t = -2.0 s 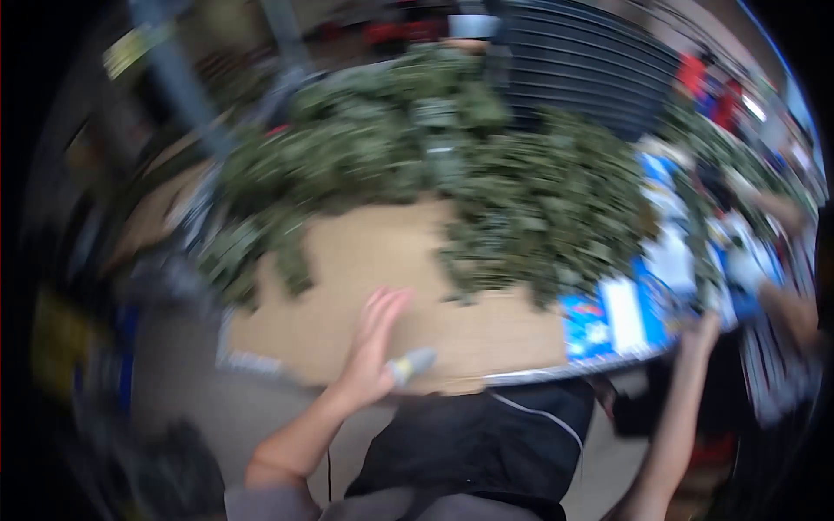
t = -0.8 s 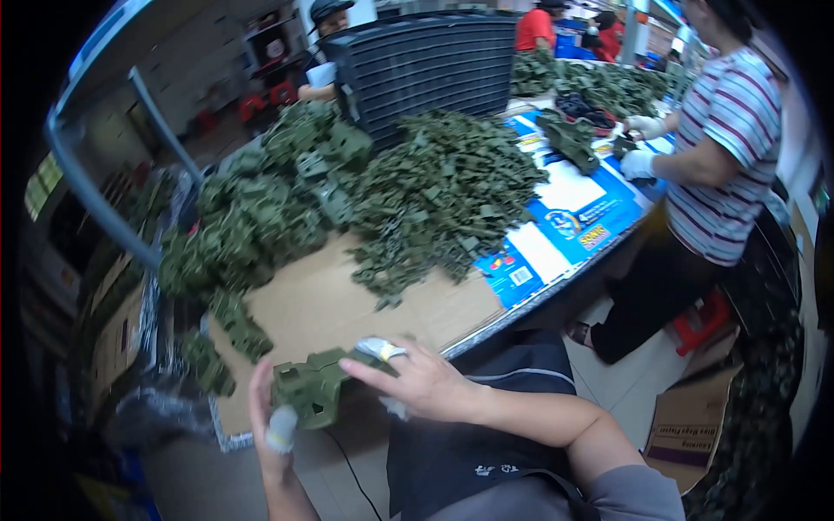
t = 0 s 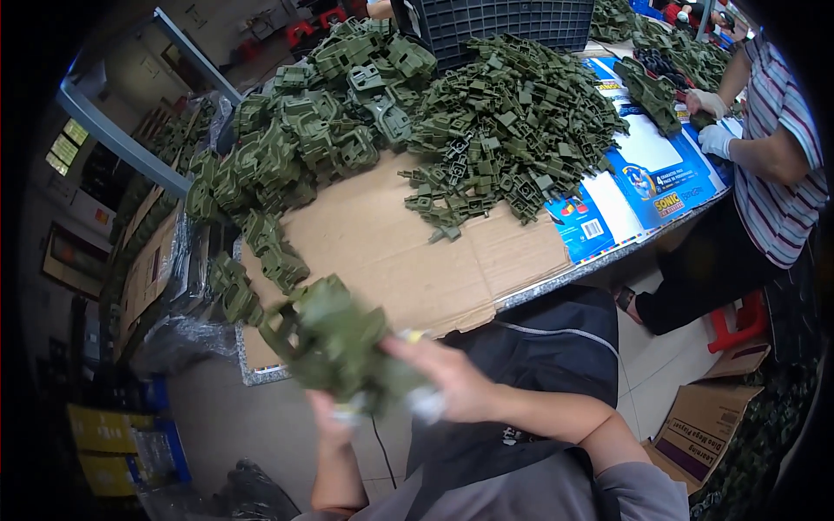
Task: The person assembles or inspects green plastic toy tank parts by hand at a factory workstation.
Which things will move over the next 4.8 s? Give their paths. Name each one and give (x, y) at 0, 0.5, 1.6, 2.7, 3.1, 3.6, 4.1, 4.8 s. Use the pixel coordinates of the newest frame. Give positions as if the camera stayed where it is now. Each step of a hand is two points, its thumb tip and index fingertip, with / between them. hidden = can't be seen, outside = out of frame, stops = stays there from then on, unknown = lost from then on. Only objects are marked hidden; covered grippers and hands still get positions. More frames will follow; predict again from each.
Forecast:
green toy vehicle upper shell: (352, 341) (376, 295) (376, 295) (376, 295) (376, 295) (376, 295) (376, 295) (366, 293)
green toy vehicle chassis: (302, 349) (402, 395) (460, 423) (451, 388) (459, 401) (461, 404) (466, 404) (338, 392)
small green plastic insert: hidden (451, 215) (499, 394) (467, 354) (474, 363) (477, 365) (480, 365) (320, 343)
small green plastic insert: hidden hidden (449, 255) (453, 259) (483, 425) (474, 433) (476, 436) (373, 412)
left hand: (325, 386)/(293, 352) (367, 426)/(401, 369) (480, 407)/(491, 390) (447, 372)/(458, 355) (440, 376)/(466, 376) (450, 383)/(459, 373) (454, 383)/(462, 370) (316, 389)/(338, 369)
right hand: (416, 379)/(392, 320) (461, 223)/(441, 210) (524, 409)/(506, 397) (486, 274)/(466, 268) (518, 422)/(487, 415) (499, 438)/(490, 433) (492, 439)/(488, 434) (407, 322)/(381, 287)

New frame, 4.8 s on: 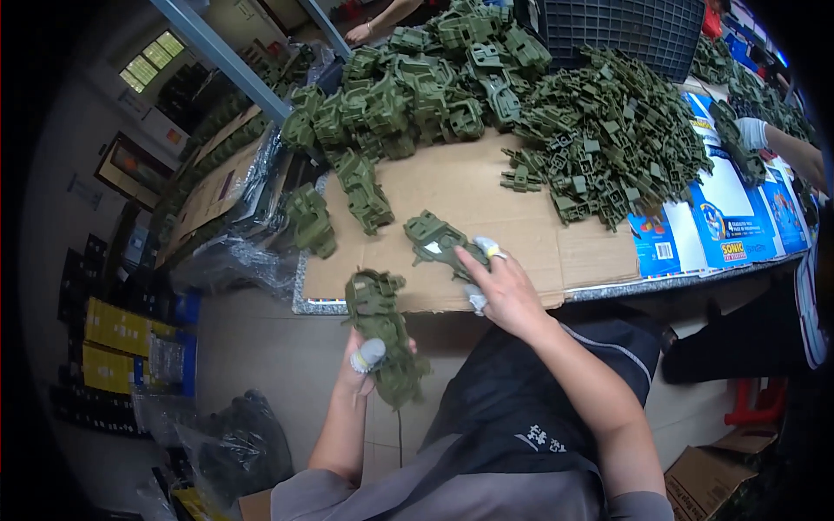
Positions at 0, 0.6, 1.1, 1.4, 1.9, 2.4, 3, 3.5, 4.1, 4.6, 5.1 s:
green toy vehicle upper shell: (450, 247) (459, 279) (472, 304) (492, 381) (495, 396) (490, 400) (497, 394) (500, 392) (491, 386) (496, 388) (542, 360)
green toy vehicle chassis: (383, 339) (457, 294) (470, 316) (490, 389) (493, 402) (488, 405) (496, 398) (499, 396) (488, 391) (492, 393) (537, 367)
left hand: (369, 326)/(396, 314) (456, 292)/(448, 268) (450, 311)/(443, 267) (504, 404)/(528, 350) (487, 403)/(524, 373) (496, 408)/(517, 379) (486, 400)/(521, 369) (496, 397)/(528, 370) (479, 405)/(483, 358) (483, 406)/(491, 370) (511, 388)/(510, 319)
right hand: (479, 286)/(467, 244) (496, 352)/(511, 303) (520, 359)/(520, 307) (531, 403)/(526, 359) (523, 406)/(514, 381) (515, 407)/(506, 381) (536, 410)/(524, 378) (535, 409)/(525, 380) (519, 392)/(521, 353) (516, 396)/(489, 360) (551, 381)/(570, 318)

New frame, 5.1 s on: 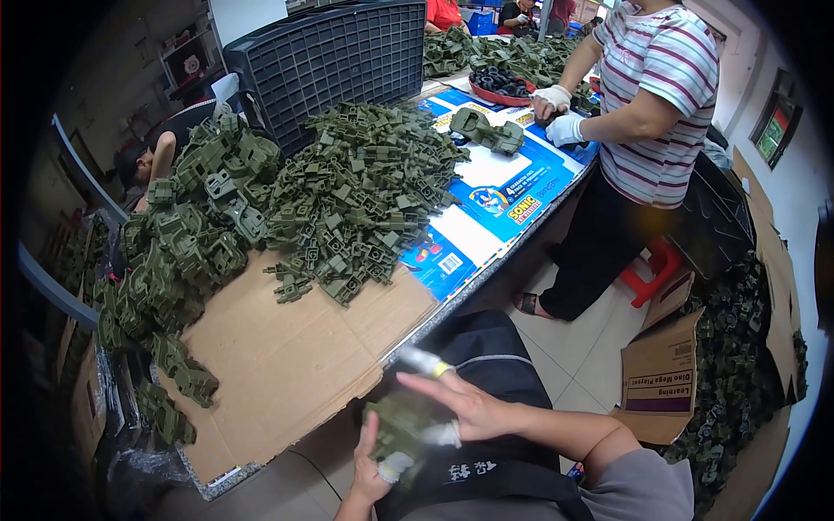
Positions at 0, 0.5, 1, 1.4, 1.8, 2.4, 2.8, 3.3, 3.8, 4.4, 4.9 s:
green toy vehicle upper shell: (401, 432) (398, 429) (523, 208) (506, 161) stops
green toy vehicle chassis: (401, 440) (398, 437) (530, 209) (512, 163) (509, 172) stops
green toy vehicle upper shell: (165, 413) (165, 413) (165, 413) (167, 411) (167, 410) (275, 393) (296, 346) (304, 371) stops
green toy vehicle chassis: (168, 418) (168, 418) (168, 418) (171, 415) (171, 415) (275, 408) (240, 447) (383, 463) (407, 462) (414, 466) (410, 459)
small green plastic insert: hidden hidden hidden hidden hidden hidden hidden (377, 262) (427, 426) (431, 428) (415, 417)
left hand: (404, 463)/(359, 413) (387, 479)/(317, 409) (316, 402)/(251, 360) (176, 422)/(155, 416) (159, 425)/(156, 424) (321, 431)/(243, 413) (228, 458)/(254, 433) (369, 459)/(379, 427) (409, 443)/(418, 428) (418, 445)/(424, 439) (401, 434)/(413, 424)
right hand: (424, 440)/(394, 389) (455, 427)/(428, 379) (545, 246)/(557, 213) (524, 194)/(531, 162) (397, 331)/(381, 307) (337, 424)/(298, 359) (345, 376)/(292, 318) (386, 264)/(383, 255) (458, 433)/(434, 428) (456, 429)/(436, 430) (430, 400)/(415, 396)

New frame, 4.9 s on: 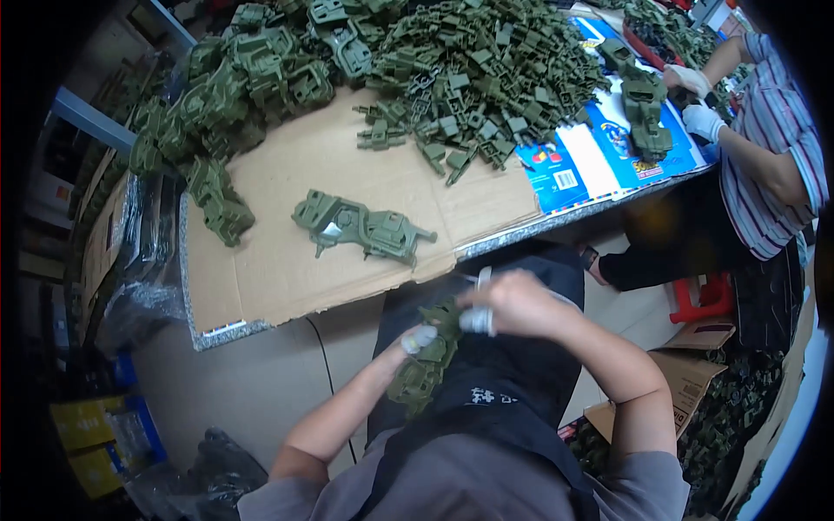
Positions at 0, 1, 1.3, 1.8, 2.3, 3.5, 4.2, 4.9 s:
green toy vehicle upper shell: (361, 228) (361, 228) (361, 228) (357, 221) (339, 285) (424, 382) (437, 358) (440, 338)
green toy vehicle chassis: (426, 358) (432, 354) (429, 348) (361, 363) (340, 308) (425, 387) (437, 362) (443, 346)
small green plastic insert: (452, 317) (455, 313) (454, 308) (379, 308) hidden hidden hidden hidden
small green plastic insert: hidden (445, 389) (440, 385) (398, 394) hidden hidden hidden hidden
left hand: (433, 329)/(446, 323) (427, 333)/(434, 316) (428, 330)/(433, 313) (347, 356)/(365, 325) (354, 297)/(315, 264) (420, 390)/(446, 352) (416, 391)/(406, 344) (447, 376)/(403, 294)
right hand: (483, 306)/(470, 295) (479, 394)/(453, 388) (468, 391)/(455, 385) (406, 260)/(378, 211) (399, 344)/(392, 286) (482, 379)/(449, 356) (431, 382)/(405, 338) (471, 345)/(473, 273)

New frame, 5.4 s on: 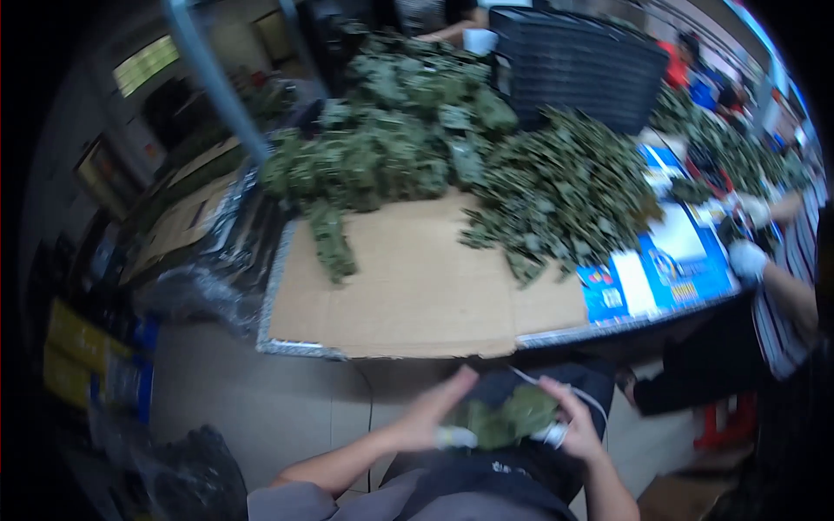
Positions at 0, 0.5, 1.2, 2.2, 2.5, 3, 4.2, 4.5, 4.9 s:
green toy vehicle upper shell: (506, 417) (562, 375) (674, 215) (674, 215) (674, 215) hidden hidden hidden hidden
green toy vehicle chassis: (506, 423) (562, 382) (675, 219) (675, 219) (675, 219) hidden hidden hidden hidden
green toy vehicle upper shell: (331, 241) (331, 241) (342, 272) (437, 307) stops
green toy vehicle chassis: (332, 246) (332, 246) (345, 281) (434, 429) (447, 430) (454, 443) (435, 422) (452, 432) (453, 434)
small green plastic insert: hidden hidden hidden (527, 274) (504, 401) (493, 424) (460, 383) (472, 397) (475, 399)
small green plastic insert: hidden hidden hidden hidden hidden hidden (590, 288) (463, 457) (458, 459)
left hand: (472, 444)/(476, 379) (497, 402)/(494, 323) (348, 307)/(316, 284) (417, 412)/(443, 397) (456, 419)/(471, 405) (473, 432)/(483, 421) (427, 391)/(450, 393) (447, 410)/(456, 401) (453, 414)/(455, 400)
right hand: (524, 440)/(532, 387) (610, 407)/(626, 370) (596, 297)/(604, 263) (550, 287)/(534, 268) (528, 403)/(520, 390) (512, 441)/(499, 427) (587, 309)/(588, 294) (495, 466)/(469, 453) (484, 466)/(466, 459)

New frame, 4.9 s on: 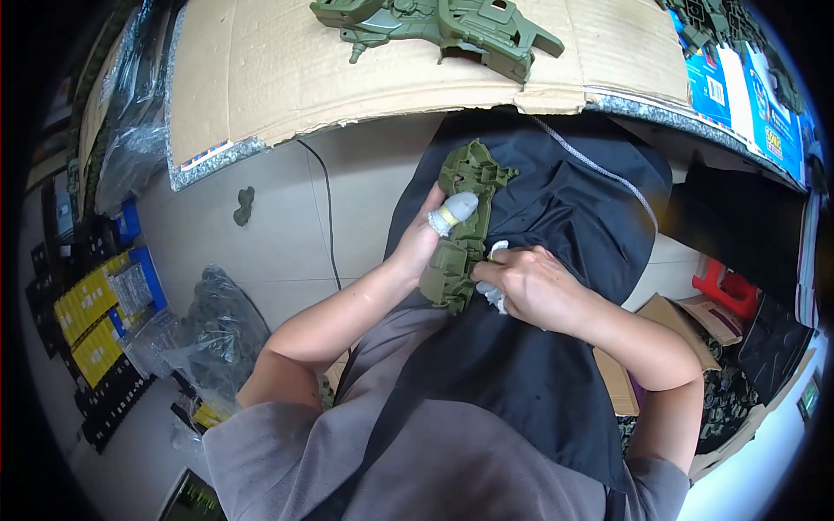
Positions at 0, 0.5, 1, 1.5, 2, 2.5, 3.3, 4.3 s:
green toy vehicle upper shell: (437, 22) (437, 22) (357, 122) (438, 193) (461, 248) (482, 239) (490, 228) (644, 175)
green toy vehicle chassis: (463, 227) (401, 227) (363, 150) (435, 205) (459, 256) (482, 234) (490, 233) (654, 197)
small green plastic insert: (496, 175) (433, 158) hidden hidden hidden hidden hidden hidden
small green plastic insert: (473, 274) (430, 281) hidden hidden hidden hidden hidden hidden
left hand: (464, 200)/(464, 172) (385, 212)/(396, 169) (388, 161)/(314, 109) (380, 268)/(242, 162) (455, 253)/(510, 213) (440, 263)/(434, 174) (464, 261)/(470, 176) (532, 197)/(569, 2)
right hand: (509, 287)/(484, 275) (498, 147)/(473, 72) (447, 237)/(453, 162) (508, 254)/(511, 165) (530, 259)/(505, 221) (536, 260)/(533, 203) (522, 234)/(492, 172) (699, 247)/(749, 179)

